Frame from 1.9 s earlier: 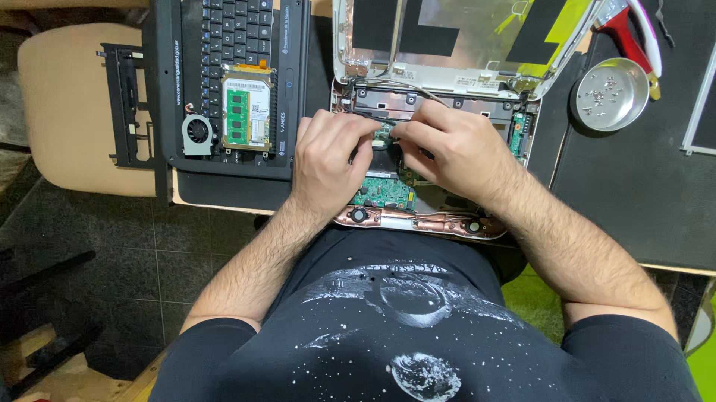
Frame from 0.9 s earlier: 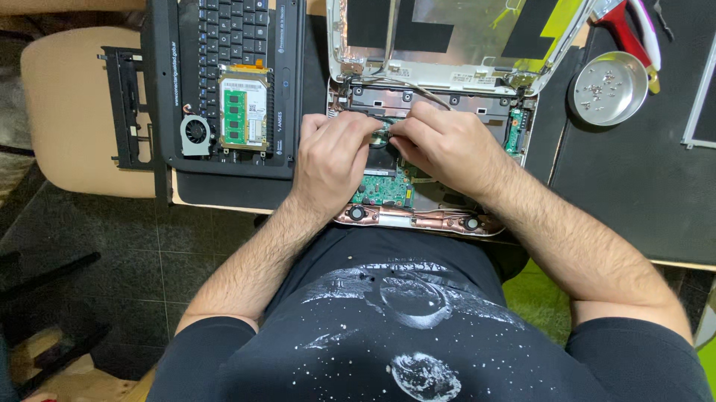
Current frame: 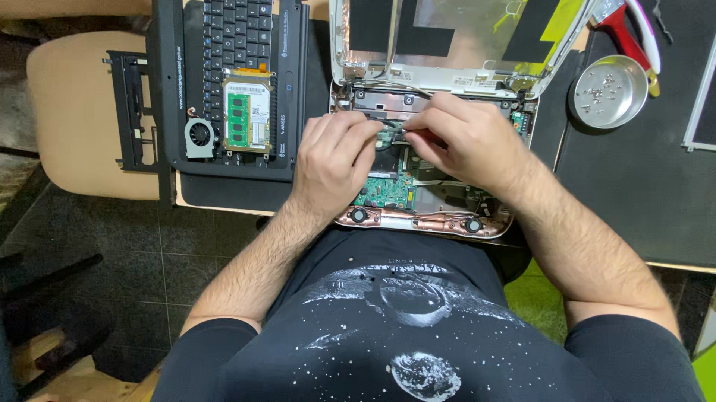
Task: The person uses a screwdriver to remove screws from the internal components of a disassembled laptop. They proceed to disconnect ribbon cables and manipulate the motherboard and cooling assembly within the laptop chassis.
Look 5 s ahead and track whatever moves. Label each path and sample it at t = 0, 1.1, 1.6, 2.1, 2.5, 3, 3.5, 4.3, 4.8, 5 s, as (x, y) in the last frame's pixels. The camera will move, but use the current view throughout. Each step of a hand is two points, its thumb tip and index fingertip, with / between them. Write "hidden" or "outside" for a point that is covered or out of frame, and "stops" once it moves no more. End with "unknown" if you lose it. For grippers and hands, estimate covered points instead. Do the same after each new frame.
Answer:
orange-handled screwdriver: hidden (428, 127) (420, 126) (392, 118) (389, 123) (383, 129) (382, 132) (386, 126) (409, 134) (408, 132)
left hand: (372, 131)/(381, 127) (361, 146)/(363, 146) (363, 147)/(360, 148) stops
right hand: (409, 131)/(412, 127) (406, 140)/(426, 114) (401, 137)/(413, 118) (378, 132)/(391, 109) (376, 136)/(385, 115) (370, 140)/(377, 119) (370, 143)/(377, 125) (373, 138)/(379, 119) (388, 141)/(403, 126) (387, 138)/(402, 126)

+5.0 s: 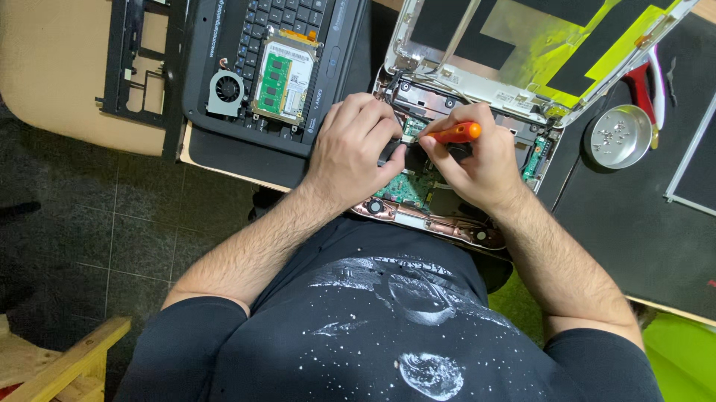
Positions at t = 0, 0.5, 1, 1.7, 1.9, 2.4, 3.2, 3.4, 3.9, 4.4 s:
orange-handled screwdriver: (450, 134) (471, 123) (470, 112) (471, 107) (472, 107) (477, 103) (511, 148) (512, 145) (497, 155) (479, 172)
left hand: (399, 144)/(393, 138) (403, 146)/(401, 141) (409, 151)/(402, 146) (412, 153)/(406, 149) (409, 150)/(403, 141) (420, 145)/(415, 144) (426, 146)/(425, 143) (430, 140)/(434, 138) stops
right hand: (426, 135)/(446, 126) (438, 122)/(465, 116) (446, 119)/(473, 108) (443, 121)/(466, 103) (442, 121)/(466, 104) (439, 118)/(472, 107) (480, 147)/(493, 142) (486, 148)/(493, 139) (477, 153)/(501, 133) (461, 165)/(470, 156)

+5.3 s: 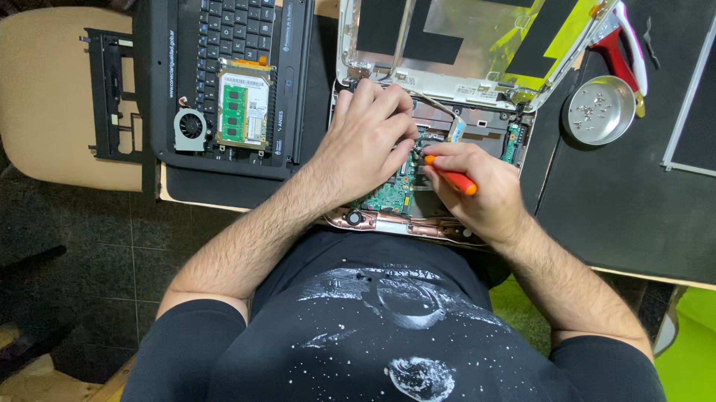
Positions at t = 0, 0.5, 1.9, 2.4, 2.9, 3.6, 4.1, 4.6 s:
orange-handled screwdriver: (451, 176) (438, 196) (496, 168) (466, 175) (460, 158) (459, 165) (460, 169) (458, 181)
left hand: (408, 143)/(404, 142) (414, 139)/(405, 141) (366, 178)/(368, 178) (409, 210)/(405, 194) (414, 217)/(410, 198) (411, 214)/(407, 198) stops
right hand: (429, 162)/(432, 162) (424, 175)/(425, 173) (462, 162)/(487, 155) (434, 180)/(451, 173) (435, 172)/(463, 142) (427, 176)/(466, 156) (429, 171)/(463, 158) (424, 186)/(458, 172)

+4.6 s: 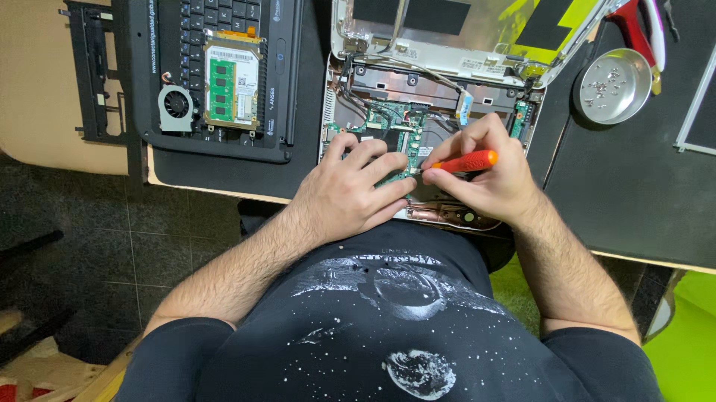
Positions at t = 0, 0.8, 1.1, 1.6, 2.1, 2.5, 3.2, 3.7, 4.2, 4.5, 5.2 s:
orange-handled screwdriver: (462, 163) (459, 173) (465, 167) (465, 166) (443, 199) (430, 190) (499, 167) (562, 133) (532, 143) (530, 146) (501, 172)
left hand: (410, 198)/(408, 182) (409, 198)/(409, 183) (411, 198)/(410, 181) (411, 199)/(410, 180) (410, 198)/(408, 183) (409, 197)/(407, 183) (410, 202)/(408, 182) (455, 161)/(457, 182) (467, 165)/(461, 181) (471, 164)/(462, 178) (482, 168)/(467, 177)
right hand: (426, 169)/(463, 154) (424, 169)/(458, 164) (429, 164)/(467, 156) (429, 163)/(465, 155) (426, 181)/(448, 182) (418, 176)/(432, 175) (467, 163)/(479, 163) (530, 110)/(538, 124) (500, 125)/(520, 129) (495, 130)/(514, 133) (469, 173)/(479, 168)

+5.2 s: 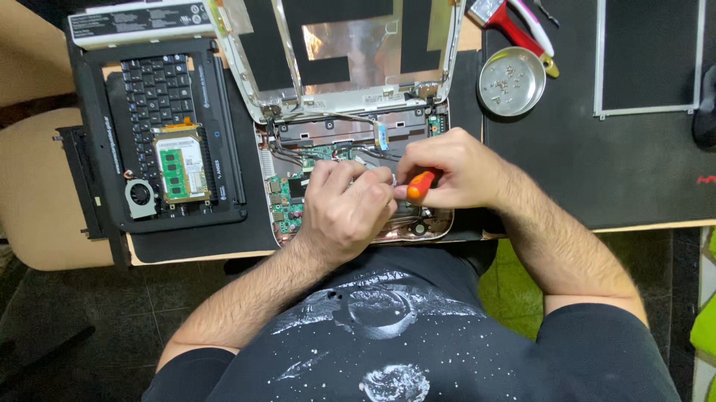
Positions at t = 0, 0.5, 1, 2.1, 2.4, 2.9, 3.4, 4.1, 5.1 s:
orange-handled screwdriver: (421, 184) (431, 178) (594, 54) (481, 109) (362, 143) (375, 143) (367, 157) (374, 153) (404, 122)
short white ribbon cable: hidden (404, 189) (555, 19) (529, 5) stops
left hand: (392, 186)/(386, 197) (397, 194)/(391, 200) (330, 206)/(314, 217) (298, 213)/(286, 225) (302, 209)/(292, 219) (303, 187)/(297, 186) (301, 176)/(300, 185) (299, 178)/(299, 185) (259, 187)/(267, 186)
right hand: (392, 192)/(402, 185) (405, 185)/(411, 185) (572, 43)/(572, 46) (480, 115)/(468, 106) (343, 151)/(341, 141) (362, 151)/(376, 147) (367, 158)/(373, 155) (372, 156)/(376, 149) (381, 124)/(400, 125)

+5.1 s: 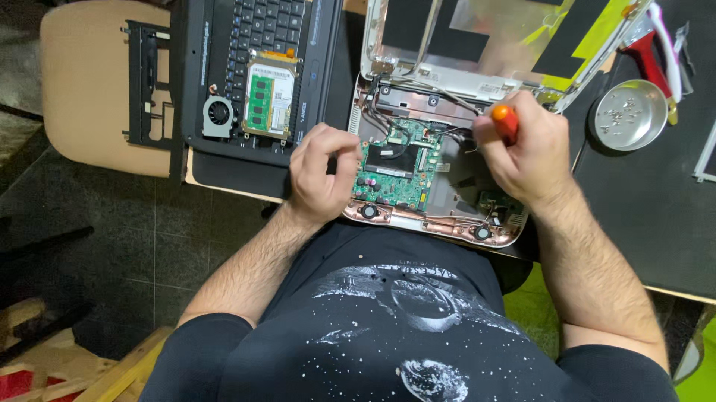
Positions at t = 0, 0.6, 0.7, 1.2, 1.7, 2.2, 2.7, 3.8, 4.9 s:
orange-handled screwdriver: (505, 122) (521, 130) (509, 132) (446, 178) (454, 173) (450, 182) (430, 191) hidden (438, 183)
left hand: (351, 142)/(360, 144) (397, 207)/(398, 199) (398, 201)/(402, 201) (392, 201)/(403, 191) (393, 207)/(399, 194) (392, 197)/(389, 199) (394, 198)/(390, 193) (384, 198)/(390, 194) (386, 198)/(392, 196)
right hand: (480, 117)/(499, 124) (500, 132)/(485, 140) (484, 141)/(477, 162) (419, 194)/(423, 182) (426, 185)/(442, 169) (430, 190)/(443, 185) (421, 198)/(419, 190) (421, 197)/(427, 196) (421, 193)/(425, 196)

